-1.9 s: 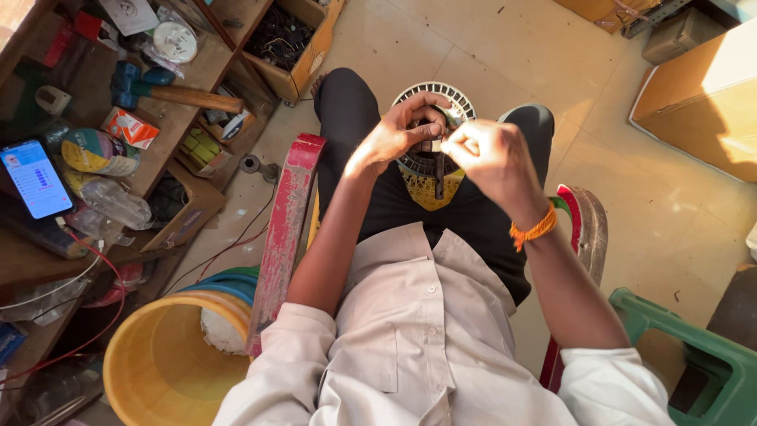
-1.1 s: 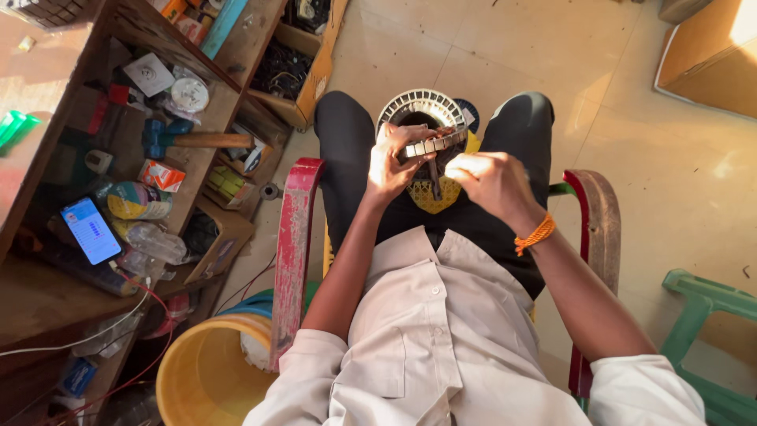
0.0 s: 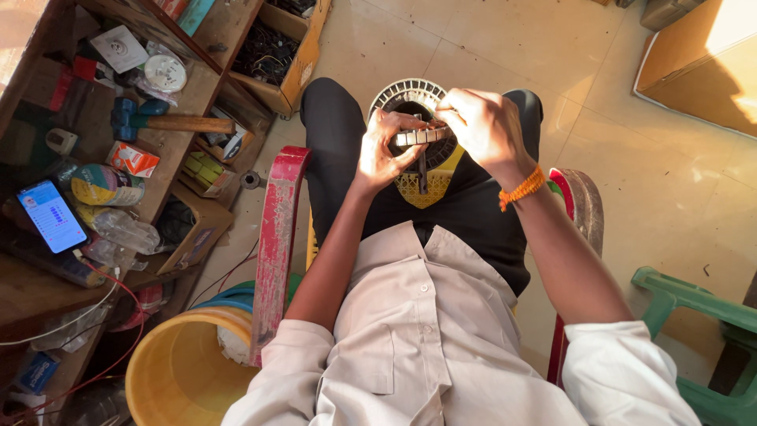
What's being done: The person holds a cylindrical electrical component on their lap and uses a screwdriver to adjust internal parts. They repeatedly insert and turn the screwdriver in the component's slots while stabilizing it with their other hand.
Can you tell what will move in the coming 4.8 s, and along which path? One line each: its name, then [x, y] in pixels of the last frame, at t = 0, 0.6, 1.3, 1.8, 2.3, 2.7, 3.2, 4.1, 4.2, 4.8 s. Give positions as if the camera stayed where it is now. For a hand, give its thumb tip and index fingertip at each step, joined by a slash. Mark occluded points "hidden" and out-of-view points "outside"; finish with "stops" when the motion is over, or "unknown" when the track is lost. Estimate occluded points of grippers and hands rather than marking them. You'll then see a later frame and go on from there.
thin copper wire: hidden hidden hidden [441, 155] [432, 163] [428, 170] [429, 170] hidden hidden [428, 174]
left hand: [423, 147]/[421, 122] [419, 125]/[425, 96] [426, 152]/[418, 117] [430, 147]/[428, 124] [424, 147]/[417, 124] [424, 148]/[421, 126] [421, 149]/[417, 127] [423, 155]/[416, 133] [424, 154]/[415, 133] [423, 148]/[410, 130]
right hand: [439, 111]/[444, 109] [422, 130]/[433, 129] [435, 169]/[436, 169] [457, 166]/[458, 163] [443, 183]/[442, 177] [437, 190]/[436, 185] [437, 188]/[438, 183] [449, 183]/[442, 181] [437, 190]/[429, 188] [442, 198]/[438, 194]

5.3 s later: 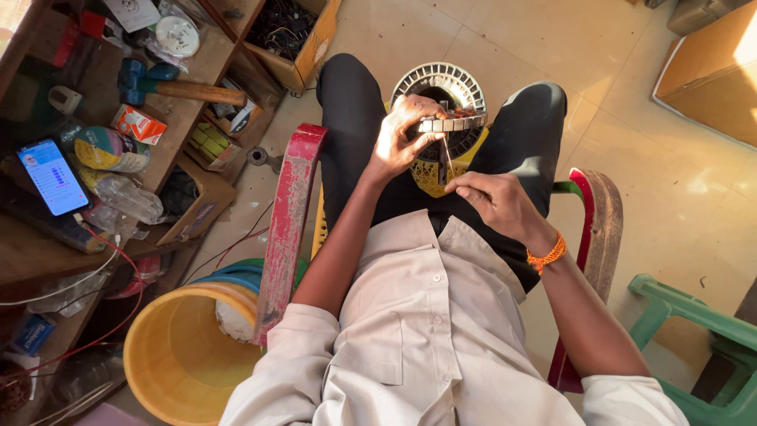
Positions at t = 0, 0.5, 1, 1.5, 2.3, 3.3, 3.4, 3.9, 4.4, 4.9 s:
round metal motor stator with shaft and copper coils: [448, 122] [449, 116] [449, 100] [450, 90] [451, 82] [452, 101] [453, 103] [446, 110] [448, 116] [449, 119]
thin copper wire: [450, 160] [447, 162] [445, 167] [439, 163] [453, 157] [477, 133] [472, 137] hidden hidden hidden
left hand: [445, 137]/[440, 114] [444, 133]/[435, 90] [438, 123]/[435, 109] [430, 112]/[442, 108] [432, 116]/[418, 57] [433, 132]/[449, 98] [429, 135]/[450, 100] [435, 137]/[450, 104] [451, 98]/[435, 52] [448, 106]/[450, 96]
right hand: [459, 188]/[454, 184] [454, 192]/[447, 190] [440, 190]/[434, 186] [442, 176]/[437, 174] [470, 196]/[458, 182] [489, 146]/[485, 150] [487, 151]/[483, 153] [480, 89]/[476, 99] [460, 74]/[455, 74] [443, 151]/[444, 151]

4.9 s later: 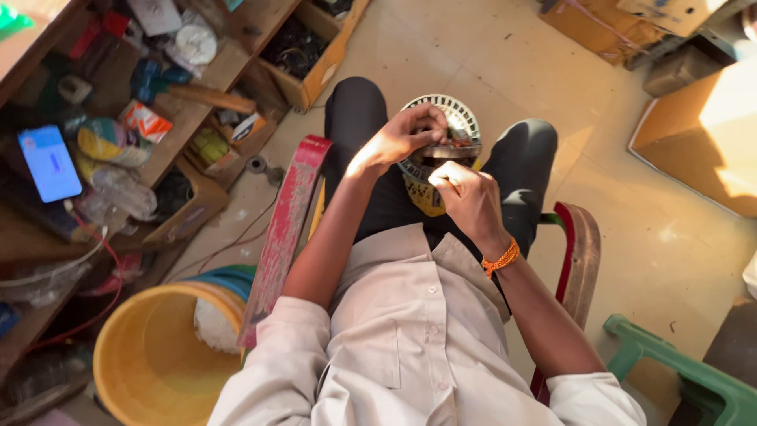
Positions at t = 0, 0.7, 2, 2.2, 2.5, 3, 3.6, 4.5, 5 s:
left hand: [446, 135]/[449, 126] [445, 161]/[448, 141] [447, 132]/[443, 86] [446, 134]/[453, 120] [442, 147]/[446, 128] [449, 161]/[454, 139] [446, 162]/[449, 141] [449, 137]/[454, 129] [453, 163]/[457, 140]
right hand: [439, 175]/[440, 176] [477, 157]/[479, 157] [455, 129]/[461, 128] [451, 158]/[459, 163] [447, 178]/[450, 179] [481, 165]/[484, 167] [468, 135]/[474, 136] [448, 160]/[455, 160] [466, 181]/[468, 180]

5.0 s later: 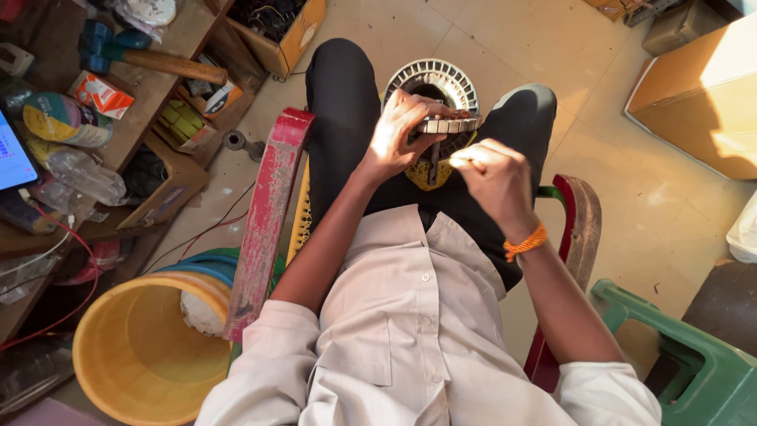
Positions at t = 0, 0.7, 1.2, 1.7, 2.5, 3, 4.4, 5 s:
round metal motor stator with shaft and copper coils: [444, 123] [441, 122] [433, 129] [444, 124] [440, 122] [444, 122] [439, 123] [434, 106]
left hand: [445, 138]/[449, 113] [438, 136]/[438, 93] [439, 114]/[447, 80] [437, 117]/[440, 101] [443, 134]/[439, 111] [436, 136]/[435, 115] [444, 137]/[447, 108] [435, 120]/[436, 93]
right hand: [459, 158]/[461, 157] [465, 87]/[468, 87] [450, 122]/[459, 124] [443, 150]/[444, 153] [475, 122]/[476, 122] [456, 79]/[460, 77] [451, 155]/[450, 152] [460, 137]/[459, 134]

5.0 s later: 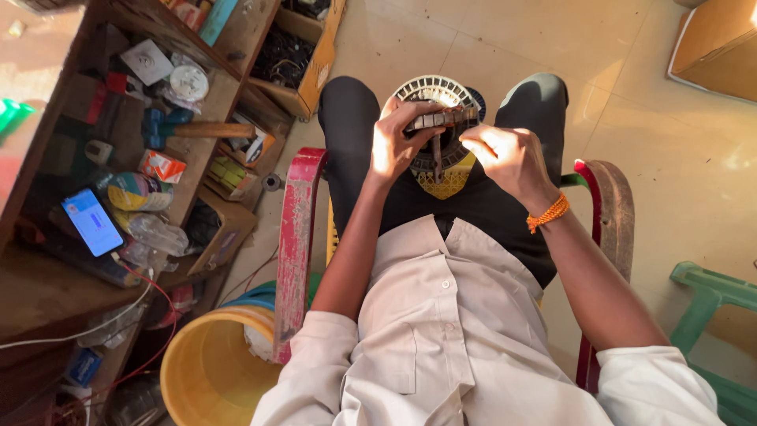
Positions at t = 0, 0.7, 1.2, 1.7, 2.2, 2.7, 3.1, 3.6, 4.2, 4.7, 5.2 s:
left hand: [443, 131]/[438, 106] [446, 129]/[437, 111] [437, 127]/[423, 94] [439, 105]/[441, 93] [434, 117]/[434, 101] [454, 136]/[444, 115] [437, 139]/[428, 118] [431, 140]/[422, 121] [441, 150]/[428, 102] [449, 137]/[444, 110] [450, 136]/[445, 110]
right hand: [469, 143]/[468, 139] [490, 124]/[490, 124] [444, 75]/[450, 73] [446, 127]/[456, 126] [448, 147]/[446, 147] [470, 161]/[471, 159] [462, 170]/[462, 166] [464, 169]/[464, 166] [455, 181]/[453, 177] [496, 131]/[499, 132] [465, 83]/[463, 82]

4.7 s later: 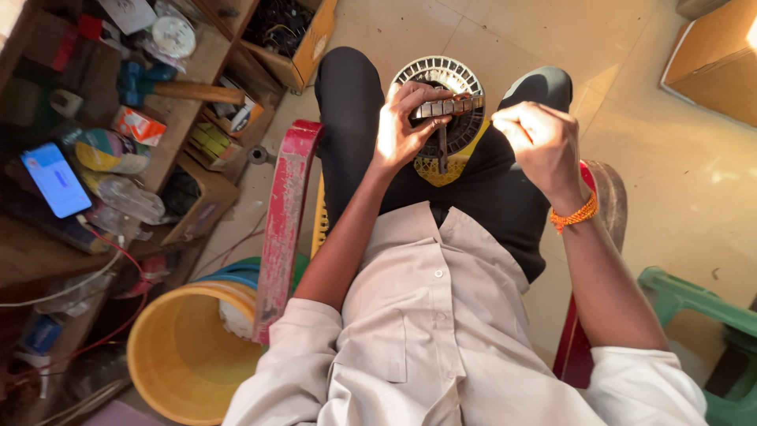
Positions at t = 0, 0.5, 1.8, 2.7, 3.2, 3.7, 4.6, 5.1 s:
left hand: [449, 121]/[447, 92] [450, 120]/[448, 92] [453, 125]/[448, 92] [439, 86]/[416, 41] [451, 90]/[456, 77] [457, 125]/[453, 91] [441, 93]/[420, 48] [447, 91]/[455, 71]
right hand: [499, 118]/[501, 120] [473, 65]/[471, 64] [463, 144]/[465, 145] [450, 67]/[460, 64] [453, 115]/[463, 112] [464, 146]/[466, 146] [453, 74]/[460, 70] [453, 105]/[464, 108]

